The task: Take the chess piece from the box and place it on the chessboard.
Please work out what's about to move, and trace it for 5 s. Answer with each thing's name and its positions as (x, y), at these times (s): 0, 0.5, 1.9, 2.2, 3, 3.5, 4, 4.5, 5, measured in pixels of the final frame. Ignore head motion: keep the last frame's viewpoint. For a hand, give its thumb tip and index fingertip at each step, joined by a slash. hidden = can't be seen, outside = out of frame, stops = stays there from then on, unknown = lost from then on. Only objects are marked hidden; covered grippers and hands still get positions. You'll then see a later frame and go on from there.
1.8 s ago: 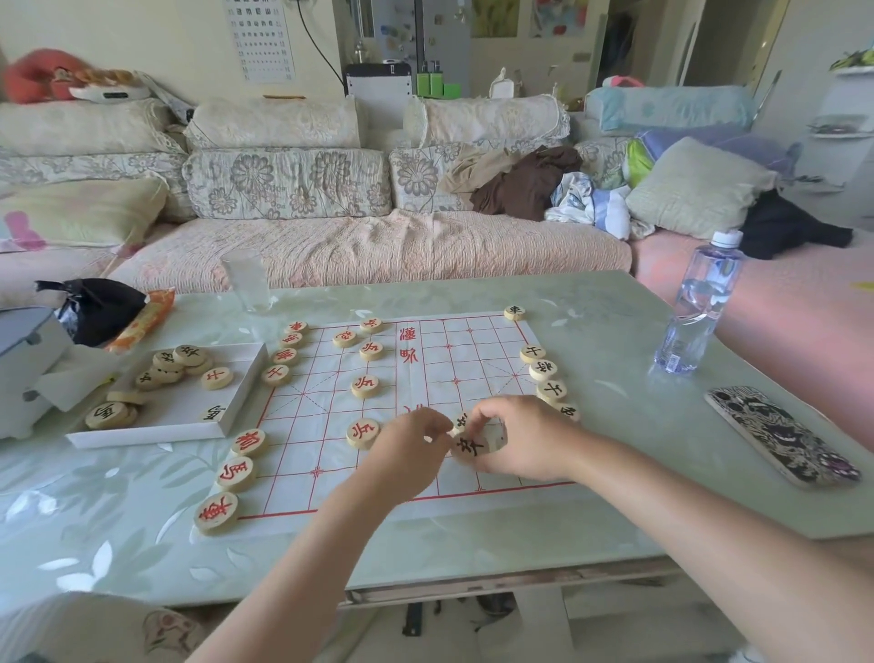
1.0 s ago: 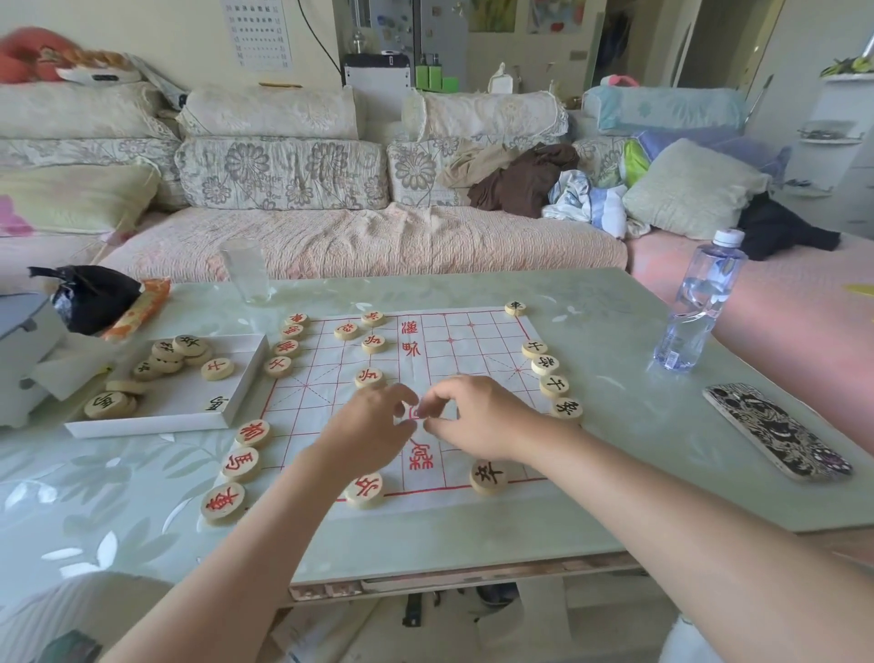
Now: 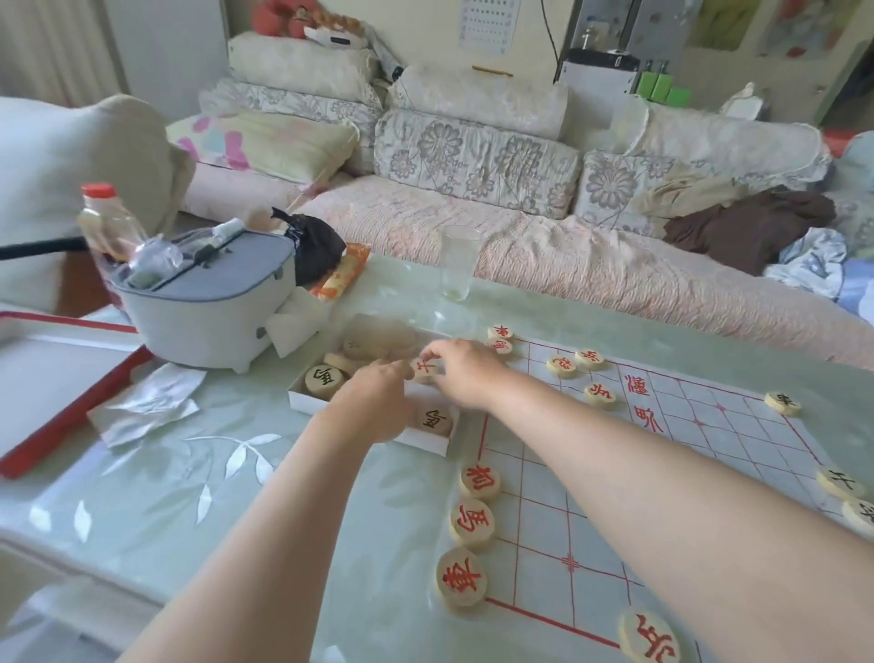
red advisor chess piece: (425, 369) (425, 369) (416, 375) (466, 373) (575, 469) (562, 469) (493, 410) (491, 423) (490, 435)
black horse chess piece: (436, 420) (436, 420) (433, 415) (510, 385) (643, 460) (624, 455) (617, 451) (616, 451) (738, 428)
left hand: (407, 401)/(411, 369) (408, 392)/(403, 361) (407, 371)/(416, 345) (455, 372)/(465, 347) (587, 470)/(592, 451) (592, 480)/(573, 440) (514, 423)/(506, 403) (538, 423)/(533, 403) (726, 438)/(713, 422)
right hand: (433, 374)/(419, 355) (416, 383)/(424, 376) (435, 410)/(427, 391) (517, 383)/(501, 364) (658, 470)/(638, 439) (628, 485)/(624, 440) (611, 467)/(614, 421) (612, 465)/(614, 425) (728, 437)/(733, 420)

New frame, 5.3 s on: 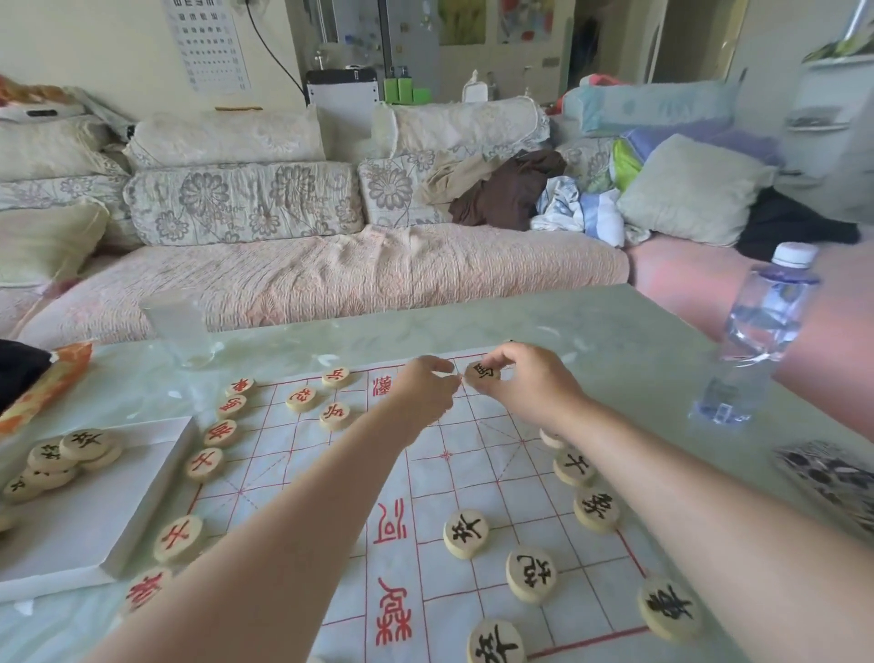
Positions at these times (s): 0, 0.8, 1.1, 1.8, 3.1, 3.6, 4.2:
black horse chess piece: (482, 373) (521, 361) stops
black elephant chess piece: hidden hidden hidden hidden outside (93, 473) (450, 442)
black horse chess piece: outside outside outside outside hidden (51, 490) (349, 474)
left hand: (456, 380)/(454, 369) (481, 396)/(468, 373) (431, 382)/(428, 375) (22, 517)/(37, 495) outside (50, 489)/(52, 465) (358, 465)/(361, 458)
right hand: (468, 373)/(481, 370) (514, 364)/(520, 362) (454, 361)/(454, 365) (104, 482)/(110, 479) outside (91, 477)/(111, 444) (439, 454)/(439, 419)

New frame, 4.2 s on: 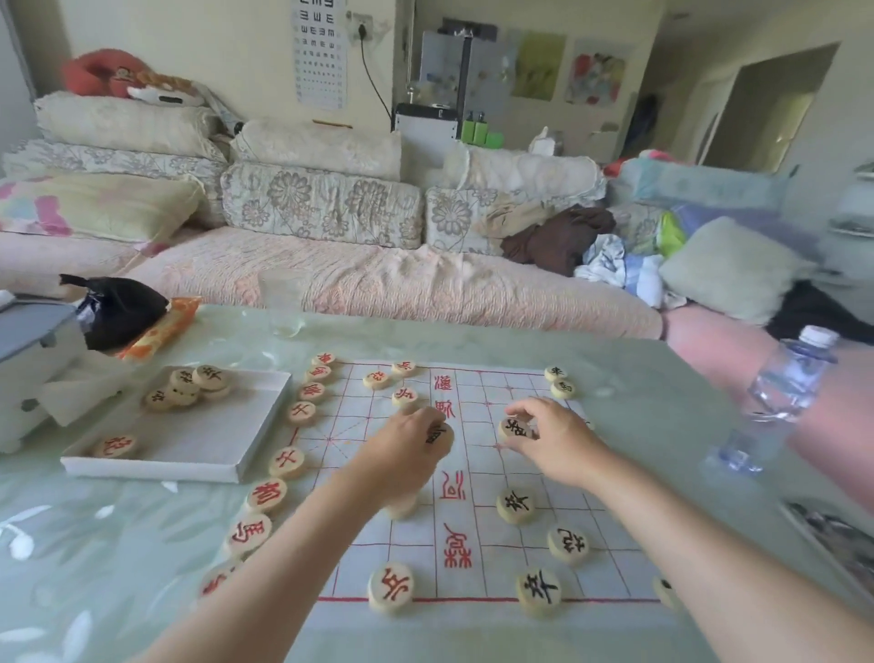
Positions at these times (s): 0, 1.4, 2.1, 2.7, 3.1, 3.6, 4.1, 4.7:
black elephant chess piece: (515, 429) (613, 415) (567, 404) stops
black horse chess piece: (437, 435) hidden (539, 439) (540, 434) (611, 467) (658, 541) (652, 542) (646, 542)
left hand: (450, 427)/(446, 426) (554, 466)/(546, 439) (542, 459)/(542, 426) (542, 431)/(529, 423) (562, 475)/(572, 464) (578, 536)/(586, 528) (517, 462)/(520, 450) (207, 422)/(221, 403)
right hand: (504, 437)/(505, 411) (610, 418)/(620, 409) (569, 393)/(574, 408) (536, 437)/(531, 415) (594, 473)/(605, 460) (648, 555)/(662, 543) (549, 478)/(550, 472) (274, 438)/(262, 432)

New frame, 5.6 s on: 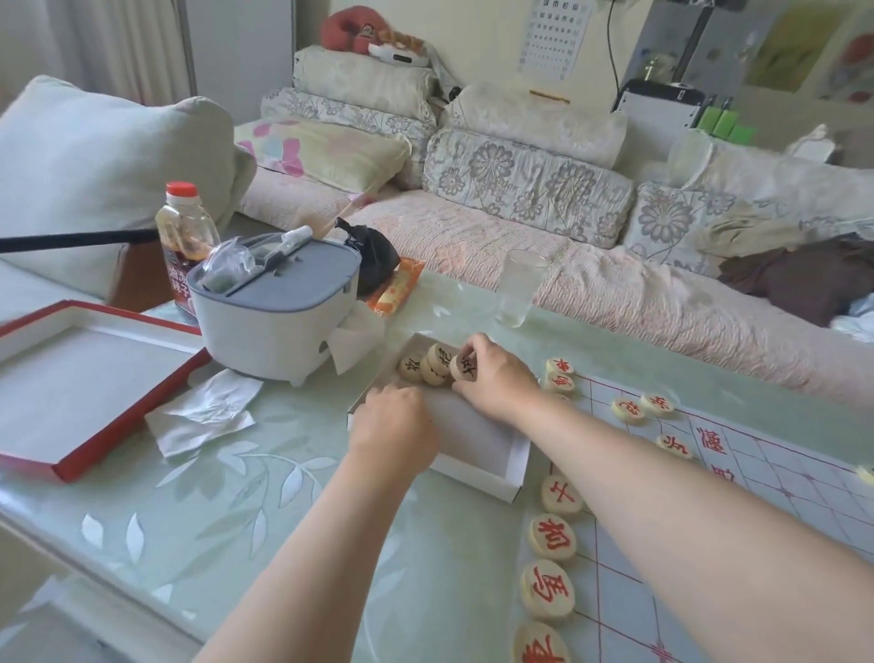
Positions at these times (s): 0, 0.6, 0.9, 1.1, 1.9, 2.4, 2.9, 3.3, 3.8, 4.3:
red cannon chess piece: (461, 408) (504, 400) (537, 447) (561, 481) (685, 655) (670, 648) stops
black soldier chess piece: (464, 366) (529, 405) (597, 447) (651, 520) (811, 609) outside (864, 581) hidden hidden hidden
red general chess piece: hidden hidden (461, 370) (461, 370) (461, 370) (461, 370) (461, 370) (461, 370) (461, 370) (488, 394)
left hand: (416, 418)/(412, 411) (528, 422)/(502, 390) (581, 465)/(600, 443) (605, 505)/(616, 479) outside (766, 629)/(765, 598) (779, 654)/(748, 617) (651, 485)/(647, 471) (443, 392)/(450, 363) (451, 394)/(455, 348)
right hand: (454, 382)/(465, 355) (524, 436)/(510, 388) (575, 479)/(573, 429) (629, 552)/(622, 496) (790, 649)/(822, 593) outside (844, 582)/(870, 582) (749, 495)/(737, 490) (511, 405)/(490, 378) (476, 392)/(467, 377)

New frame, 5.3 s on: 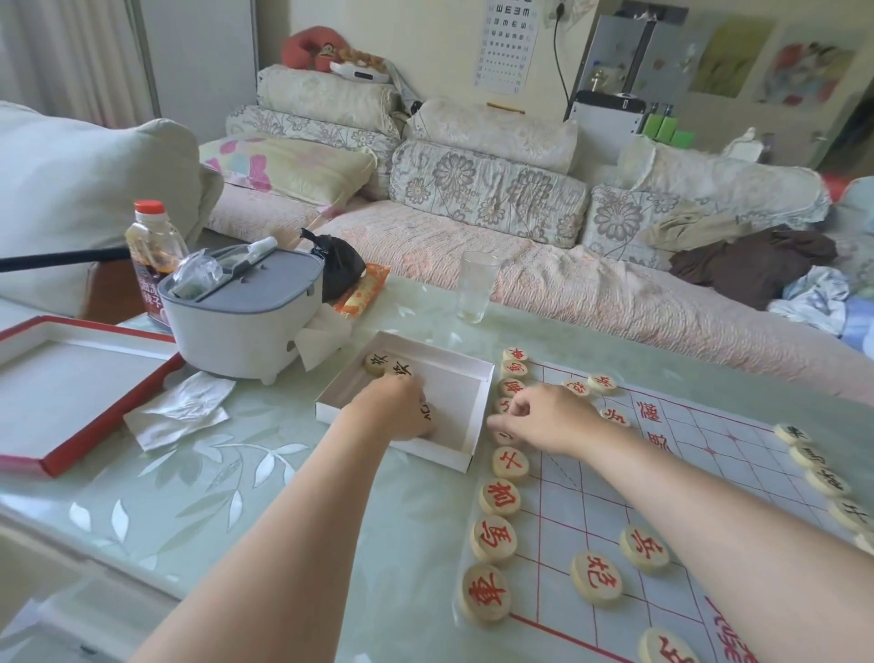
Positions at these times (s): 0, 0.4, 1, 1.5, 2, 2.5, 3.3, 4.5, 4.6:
black cannon chess piece: (425, 411) (372, 374) (363, 376) (469, 386) (639, 455) (714, 461) (731, 493) stops
black soldier chess piece: (400, 369) (400, 369) hidden hidden hidden (786, 502) (805, 553) (716, 448) (716, 448)
black soldier chess piece: (377, 362) (377, 362) (381, 364) (517, 365) (696, 472) (708, 529) (708, 529) (713, 438) (714, 428)
left hand: (425, 414)/(415, 399) (372, 375)/(369, 362) (362, 370)/(348, 377) (472, 381)/(464, 385) (660, 454)/(639, 432) (733, 459)/(709, 442) (736, 490)/(726, 469) (720, 460)/(739, 431) (733, 453)/(742, 423)
right hand: (487, 417)/(516, 430) (415, 371)/(414, 359) (381, 365)/(390, 354) (505, 372)/(520, 351) (687, 486)/(688, 457) (764, 523)/(765, 482) (812, 576)/(790, 512) (732, 411)/(722, 428) (734, 401)/(715, 420)

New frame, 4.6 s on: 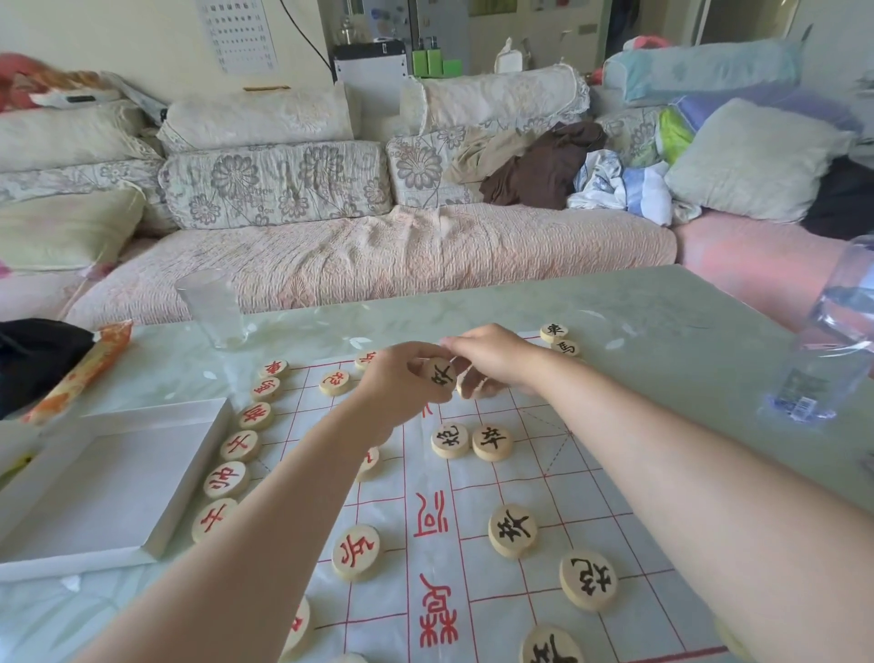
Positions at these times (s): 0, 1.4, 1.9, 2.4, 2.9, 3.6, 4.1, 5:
black cannon chess piece: (449, 439) (447, 439) (433, 370) (513, 338) (499, 357) (489, 364) stops
black soldier chess piece: (440, 375) (461, 344) stops
left hand: (448, 397)/(451, 361) (460, 429)/(461, 415) (439, 355)/(427, 357) (463, 353)/(471, 344) (474, 385)/(478, 372) (364, 456)/(373, 439) (279, 653)/(297, 636) outside
right hand: (444, 340)/(441, 364) (452, 345)/(456, 339) (451, 339)/(443, 332) (499, 344)/(506, 331) (487, 362)/(495, 351) (377, 443)/(376, 443) outside/(318, 655) outside/(318, 657)

